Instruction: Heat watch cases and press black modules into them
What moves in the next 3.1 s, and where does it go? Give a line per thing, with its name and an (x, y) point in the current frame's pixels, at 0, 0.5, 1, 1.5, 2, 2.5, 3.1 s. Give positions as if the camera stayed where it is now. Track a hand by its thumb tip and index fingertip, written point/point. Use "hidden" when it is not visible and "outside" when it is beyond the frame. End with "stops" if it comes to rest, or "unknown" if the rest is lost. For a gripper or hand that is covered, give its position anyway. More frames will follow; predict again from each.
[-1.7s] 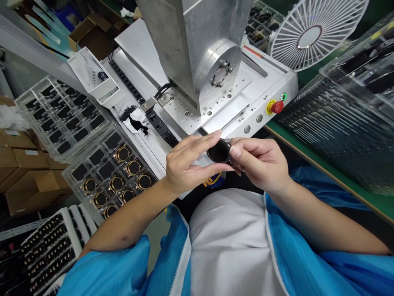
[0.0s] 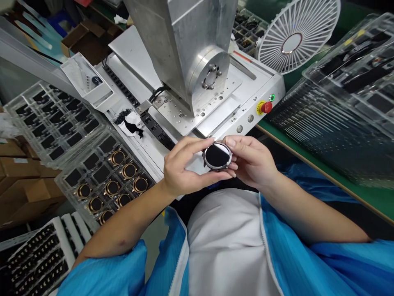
round watch case with black face: (217, 156) (212, 145) (209, 146) (212, 149) (208, 147) (207, 146) (214, 139)
left hand: (230, 180)/(219, 141) (218, 161)/(208, 131) (214, 161)/(208, 131) (218, 149)/(208, 137) (203, 138)/(205, 132) (203, 138)/(204, 131) (205, 151)/(209, 135)
right hand: (224, 139)/(230, 159) (216, 146)/(210, 153) (235, 124)/(233, 118) (232, 102)/(243, 107) (208, 147)/(221, 150) (211, 145)/(215, 152) (217, 134)/(223, 147)

